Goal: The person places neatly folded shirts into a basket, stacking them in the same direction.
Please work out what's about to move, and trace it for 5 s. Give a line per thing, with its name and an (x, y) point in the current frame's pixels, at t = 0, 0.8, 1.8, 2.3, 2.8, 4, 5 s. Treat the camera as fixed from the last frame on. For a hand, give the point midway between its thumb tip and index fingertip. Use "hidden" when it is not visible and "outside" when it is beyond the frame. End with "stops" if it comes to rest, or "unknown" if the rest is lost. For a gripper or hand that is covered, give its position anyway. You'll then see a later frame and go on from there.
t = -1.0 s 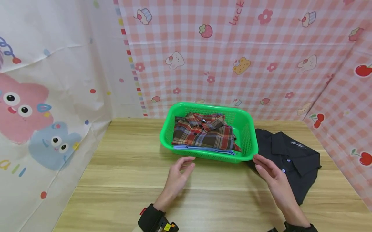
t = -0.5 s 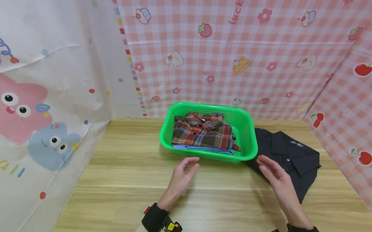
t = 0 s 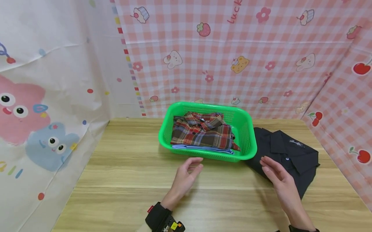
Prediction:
left hand: (201, 160) (208, 161) (219, 167) (224, 168) (224, 168) (226, 171) (228, 173)
right hand: (259, 159) (265, 161) (270, 166) (272, 168) (272, 170) (268, 174) (266, 179)

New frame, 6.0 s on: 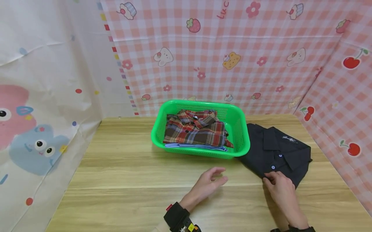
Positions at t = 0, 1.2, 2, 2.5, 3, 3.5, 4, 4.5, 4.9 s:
folded black collared shirt: (277, 155) (277, 163) (278, 166) (278, 167) (278, 167) (278, 167) (275, 168) stops
left hand: (224, 170) (228, 170) (232, 169) (237, 165) (236, 162) stops
right hand: (260, 174) (275, 189) (280, 193) (288, 182) (305, 175) (306, 174) (299, 174) (295, 174) (292, 176)

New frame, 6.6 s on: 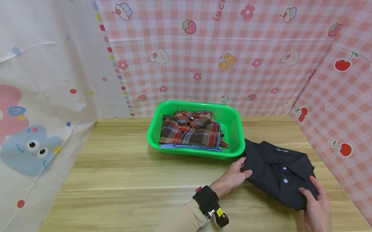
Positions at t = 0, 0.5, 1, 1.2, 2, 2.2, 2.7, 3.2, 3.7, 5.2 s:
folded black collared shirt: (277, 171) (281, 172) (284, 171) (286, 169) (285, 165) (283, 163) (278, 159) (272, 155) (265, 151) (242, 139)
left hand: (246, 161) (249, 160) (252, 159) (253, 158) (249, 153) (247, 151) (243, 149) (238, 146) (231, 143) (208, 135)
right hand: (298, 175) (302, 175) (308, 175) (309, 174) (309, 171) (307, 168) (302, 164) (294, 160) (287, 155) (264, 141)

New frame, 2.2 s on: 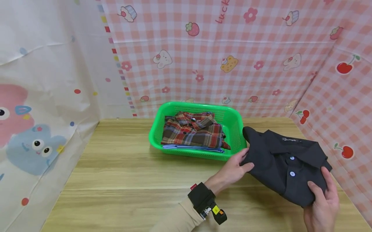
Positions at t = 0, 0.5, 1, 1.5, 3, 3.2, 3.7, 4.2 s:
folded black collared shirt: (285, 164) (280, 161) (273, 157) (266, 152) (243, 141) (239, 139) (232, 138) (227, 137)
left hand: (249, 153) (245, 150) (239, 147) (232, 144) (210, 136) (207, 135) (200, 135) (196, 135)
right hand: (309, 170) (303, 166) (296, 162) (289, 157) (266, 142) (263, 140) (255, 138) (250, 137)

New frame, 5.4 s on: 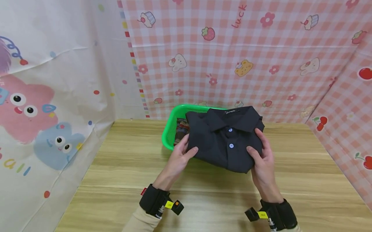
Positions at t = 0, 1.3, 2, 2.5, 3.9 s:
folded black collared shirt: (224, 137) (213, 132) (209, 129) (208, 128) (207, 136)
left hand: (196, 137) (187, 132) (183, 129) (182, 126) (175, 135)
right hand: (248, 136) (235, 131) (232, 128) (229, 126) (233, 140)

